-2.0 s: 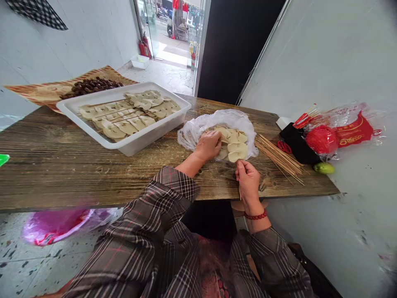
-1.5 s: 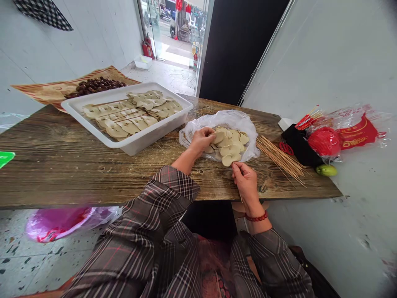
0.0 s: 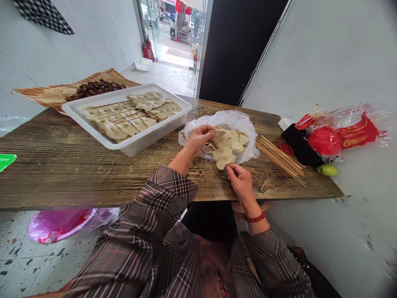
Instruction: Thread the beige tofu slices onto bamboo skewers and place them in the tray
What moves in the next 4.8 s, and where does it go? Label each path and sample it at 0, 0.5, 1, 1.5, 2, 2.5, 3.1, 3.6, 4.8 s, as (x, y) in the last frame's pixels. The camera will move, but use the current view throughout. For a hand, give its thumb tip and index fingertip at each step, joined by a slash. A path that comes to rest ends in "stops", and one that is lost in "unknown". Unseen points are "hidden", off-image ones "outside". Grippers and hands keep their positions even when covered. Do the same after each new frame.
beige tofu slice: (218, 134) (217, 133) (218, 135) (219, 135) (222, 138) (223, 141) (219, 139) (220, 138) (224, 143)
left hand: (217, 134)/(215, 132) (216, 131)/(212, 131) (218, 133)/(215, 134) (217, 136)/(215, 134) (218, 140)/(218, 138) (226, 137)/(224, 138) (223, 136)/(221, 136) (224, 138)/(222, 138) (228, 140)/(225, 140)

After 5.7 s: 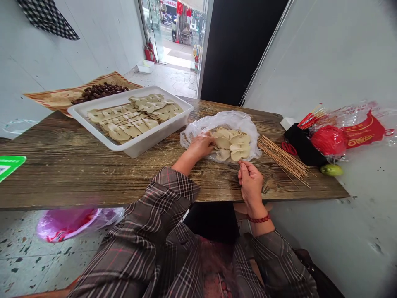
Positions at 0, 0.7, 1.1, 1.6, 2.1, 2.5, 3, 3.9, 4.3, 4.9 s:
bamboo skewer with tofu slices: (240, 151) (223, 157) (221, 157) (220, 156) (221, 157) (219, 157) (220, 155) stops
beige tofu slice: (240, 141) (220, 146) (217, 147) (216, 147) (217, 148) (216, 148) (217, 147) stops
beige tofu slice: (220, 143) (210, 132) (208, 130) (208, 129) (206, 128) (209, 130) (213, 132) (210, 132) (212, 134) (216, 134)
left hand: (212, 147)/(215, 148) (212, 133)/(210, 128) (208, 129)/(207, 126) (209, 129)/(207, 127) (207, 128)/(205, 127) (209, 130)/(208, 129) (212, 134)/(213, 132) (210, 130)/(208, 130) (213, 133)/(212, 132) (214, 135)/(215, 132)
right hand: (241, 163)/(237, 162) (229, 169)/(224, 169) stops

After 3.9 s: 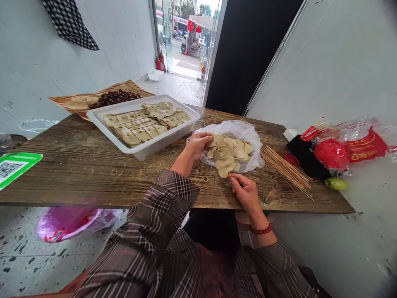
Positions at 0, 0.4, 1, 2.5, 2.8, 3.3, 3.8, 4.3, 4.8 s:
bamboo skewer with tofu slices: (225, 162) (226, 162) (227, 163) (230, 158) (227, 156) (225, 155) (235, 152) stops
beige tofu slice: (216, 140) (218, 142) (221, 142) (223, 144) (223, 142) (222, 141) hidden hidden hidden
left hand: (217, 138)/(214, 137) (219, 141)/(217, 139) (220, 143)/(221, 139) (223, 135)/(227, 141) (226, 140)/(229, 140) (227, 141)/(229, 140) (234, 146)/(235, 150) (241, 154)/(240, 152) (243, 156)/(242, 156)
right hand: (231, 178)/(226, 177) (231, 177)/(227, 177) (232, 177)/(227, 177) (237, 176)/(232, 177) (234, 176)/(229, 175) (231, 175)/(226, 175) (240, 172)/(234, 171) stops

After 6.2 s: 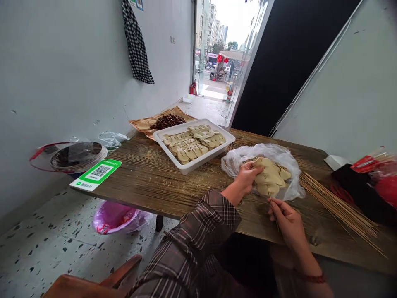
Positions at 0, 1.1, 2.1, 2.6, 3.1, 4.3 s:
bamboo skewer with tofu slices: (265, 178) (186, 131) (179, 137) (180, 133) stops
left hand: (268, 167)/(265, 165) (260, 159)/(260, 157) unknown
right hand: (270, 202)/(266, 200) (206, 130)/(204, 133) (194, 132)/(194, 135) (192, 127)/(188, 127) (227, 140)/(221, 136) (331, 206)/(330, 206)

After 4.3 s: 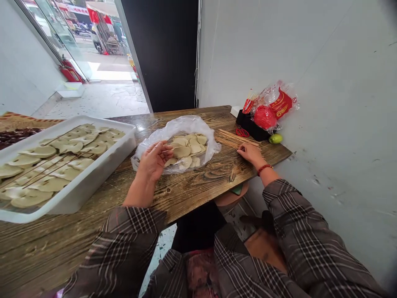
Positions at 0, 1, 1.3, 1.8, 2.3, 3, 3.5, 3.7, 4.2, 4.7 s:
bamboo skewer: (243, 146) (226, 157) (207, 182) (208, 186) (210, 186) (195, 181) (195, 181) (195, 181) (194, 178) (193, 175)
left hand: (164, 143)/(166, 143) (164, 145)/(164, 145) (175, 155)/(177, 152) (176, 157)/(178, 155) (177, 154)/(176, 157) (174, 151)/(173, 150) (173, 150)/(172, 149) (173, 150)/(173, 149) stops
right hand: (239, 151)/(239, 151) (221, 151)/(220, 152) (201, 171)/(200, 168) (201, 173)/(200, 174) (201, 172)/(197, 169) (193, 179)/(188, 175) stops

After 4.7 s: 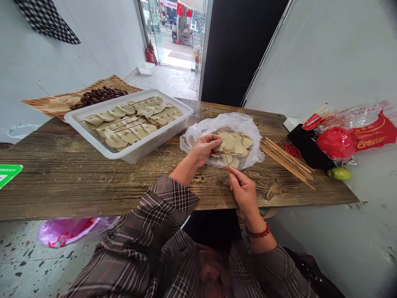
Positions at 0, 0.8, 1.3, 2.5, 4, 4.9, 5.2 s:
bamboo skewer: (230, 171) (231, 170) (233, 172) (241, 172) (233, 175) (229, 177) (229, 176)
beige tofu slice: (225, 144) (227, 147) (231, 150) (241, 160) (229, 162) (226, 164) (226, 163)
beige tofu slice: hidden hidden hidden (224, 147) (220, 141) (218, 136) (219, 136)
left hand: (226, 141)/(222, 141) (228, 147)/(226, 145) (227, 152)/(232, 142) (226, 144)/(226, 148) (218, 140)/(217, 141) (218, 136)/(216, 135) (220, 138)/(218, 138)
right hand: (230, 175)/(225, 168) (232, 174)/(227, 169) (233, 172)/(229, 170) (241, 171)/(237, 170) (233, 173)/(228, 172) (228, 175)/(224, 175) (228, 174)/(224, 174)

